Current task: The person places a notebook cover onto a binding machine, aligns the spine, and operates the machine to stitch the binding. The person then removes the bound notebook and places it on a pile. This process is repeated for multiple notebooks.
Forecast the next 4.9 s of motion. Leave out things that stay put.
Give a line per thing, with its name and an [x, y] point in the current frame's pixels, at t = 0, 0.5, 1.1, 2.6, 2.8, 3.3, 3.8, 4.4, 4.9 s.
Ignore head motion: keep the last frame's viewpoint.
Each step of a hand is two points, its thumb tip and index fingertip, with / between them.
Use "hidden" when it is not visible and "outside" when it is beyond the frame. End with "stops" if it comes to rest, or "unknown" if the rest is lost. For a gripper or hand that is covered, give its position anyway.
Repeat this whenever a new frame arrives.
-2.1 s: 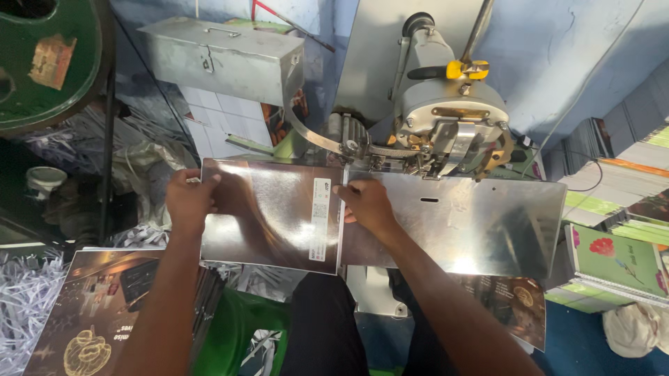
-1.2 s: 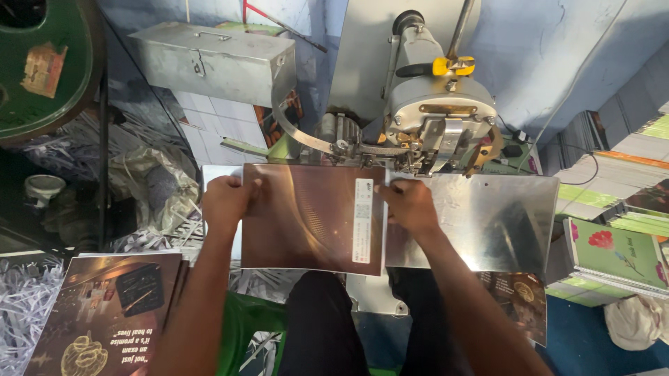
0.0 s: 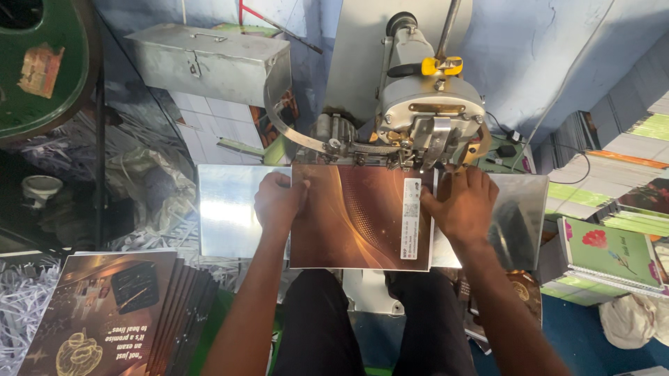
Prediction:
brown glossy notebook: [362, 217] [363, 218] [366, 219] [395, 221] [405, 221] [412, 223] [414, 223] [424, 223] [438, 223]
left hand: [306, 184]/[290, 187] [307, 184]/[291, 187] [312, 185]/[295, 187] [339, 195]/[335, 174] [347, 195]/[343, 174] [357, 196]/[352, 175] [358, 197]/[353, 176] [368, 196]/[366, 174] [374, 203]/[379, 177]
right hand: [423, 193]/[453, 164] [428, 201]/[435, 167] [430, 203]/[435, 170] [456, 200]/[466, 172] [464, 200]/[474, 171] [473, 199]/[484, 172] [471, 199]/[483, 173] [429, 194]/[433, 170] [427, 192]/[435, 168]

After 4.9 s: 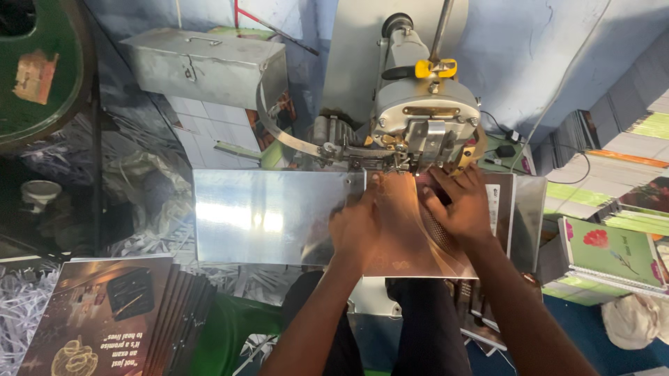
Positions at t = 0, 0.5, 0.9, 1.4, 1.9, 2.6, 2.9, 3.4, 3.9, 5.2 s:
brown glossy notebook: [437, 225] [451, 225] [457, 225] [457, 226] [456, 227] [469, 225] [493, 225] [522, 217] [596, 214] [654, 214]
left hand: [372, 205]/[376, 179] [386, 204]/[386, 190] [393, 203]/[392, 187] [393, 203]/[392, 185] [391, 208]/[393, 186] [392, 223]/[392, 183] [389, 225]/[389, 183] [389, 224]/[389, 184] [386, 227]/[385, 186] [380, 229]/[379, 182]
right hand: [425, 194]/[433, 170] [439, 194]/[447, 172] [446, 193]/[456, 176] [446, 194]/[457, 175] [460, 208]/[456, 180] [487, 210]/[477, 167] [511, 210]/[507, 167] [547, 201]/[550, 176] [629, 234]/[650, 218] [661, 252]/outside

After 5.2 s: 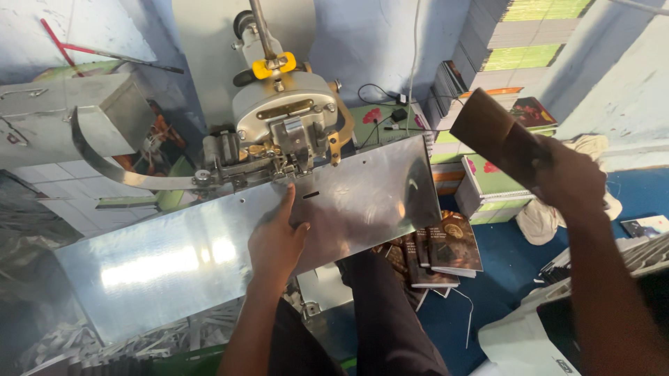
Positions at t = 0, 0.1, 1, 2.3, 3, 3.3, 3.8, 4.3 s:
brown glossy notebook: [504, 141] [505, 132] [409, 255] stops
left hand: [307, 228]/[290, 184] [307, 228]/[290, 184] [308, 227]/[290, 184] [311, 227]/[292, 187] [301, 251]/[289, 217] [247, 275]/[231, 246] [156, 326]/[128, 307] [129, 370]/[89, 353]
right hand: [535, 162]/[539, 140] [538, 160]/[536, 140] [464, 191]/[483, 156] [367, 177]/[373, 140] [326, 202]/[321, 175] [314, 212]/[311, 182] stops

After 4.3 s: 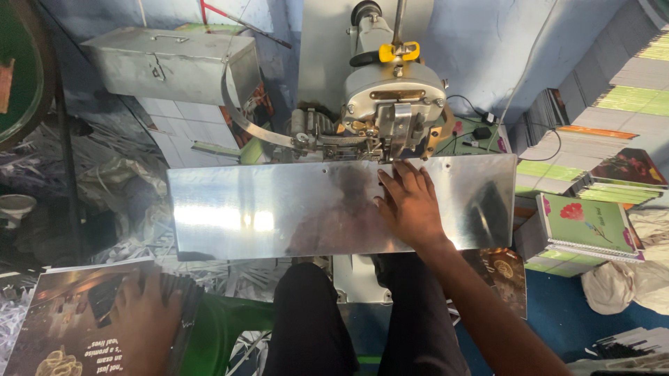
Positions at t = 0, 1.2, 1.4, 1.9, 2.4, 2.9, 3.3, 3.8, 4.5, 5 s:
brown glossy notebook: [89, 329] [76, 344] [60, 342] hidden [81, 327] [165, 269] [200, 248] [207, 247] [217, 244] [215, 245]
left hand: [180, 292]/[155, 266] [152, 297]/[144, 272] [154, 286]/[149, 264] [204, 266]/[202, 239] [231, 270]/[233, 241] [272, 267]/[250, 239] [185, 216]/[164, 198] [188, 223]/[171, 210] [197, 220]/[180, 213] [180, 219]/[176, 227]
right hand: [379, 202]/[381, 172] [369, 201]/[369, 183] [333, 219]/[330, 203] [239, 217]/[240, 210] [238, 222]/[238, 215] [275, 219]/[269, 202] [307, 213]/[299, 196] [318, 217]/[309, 200] stops

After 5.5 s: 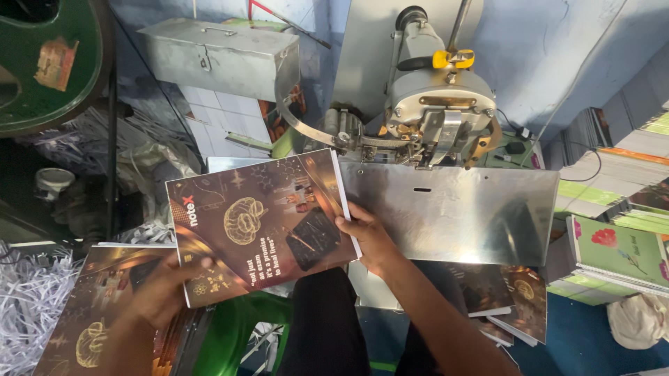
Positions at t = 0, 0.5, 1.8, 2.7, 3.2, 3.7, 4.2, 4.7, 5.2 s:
brown glossy notebook: [266, 226] [233, 232] [205, 185] [254, 204] [267, 210] [287, 211] [307, 212] [338, 214] [360, 214]
left hand: [202, 261]/[206, 255] [189, 277]/[186, 262] [57, 210]/[113, 198] [188, 167]/[191, 170] [208, 172]/[206, 179] [228, 172]/[223, 186] [249, 174]/[240, 187] [279, 177]/[270, 186] [302, 178]/[290, 187]
right hand: [339, 221]/[331, 205] [323, 218]/[320, 197] [286, 219]/[274, 208] [320, 179]/[313, 178] [331, 184]/[334, 191] [352, 182]/[362, 194] [372, 182]/[378, 193] [404, 184]/[409, 194] [426, 186]/[439, 191]

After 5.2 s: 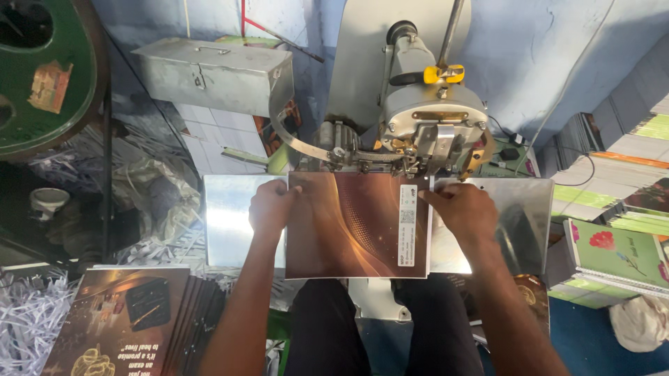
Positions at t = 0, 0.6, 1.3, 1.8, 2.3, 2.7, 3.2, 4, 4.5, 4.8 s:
brown glossy notebook: [359, 226] [372, 225] [373, 226] [375, 226] [385, 227] [401, 227] [415, 228] [418, 228] [425, 229] [433, 230]
left hand: [299, 191]/[287, 200] [312, 190]/[300, 197] [314, 189]/[302, 199] [316, 193]/[312, 185] [327, 203]/[324, 190] [343, 205]/[340, 189] [356, 206]/[352, 188] [359, 208]/[353, 185] [367, 208]/[361, 190] [374, 208]/[370, 199]
right hand: [423, 196]/[436, 200] [436, 199]/[438, 174] [437, 202]/[438, 175] [438, 201]/[438, 174] [449, 201]/[451, 173] [466, 201]/[469, 175] [479, 200]/[482, 174] [475, 197]/[485, 175] [432, 203]/[452, 173] [416, 205]/[433, 171]

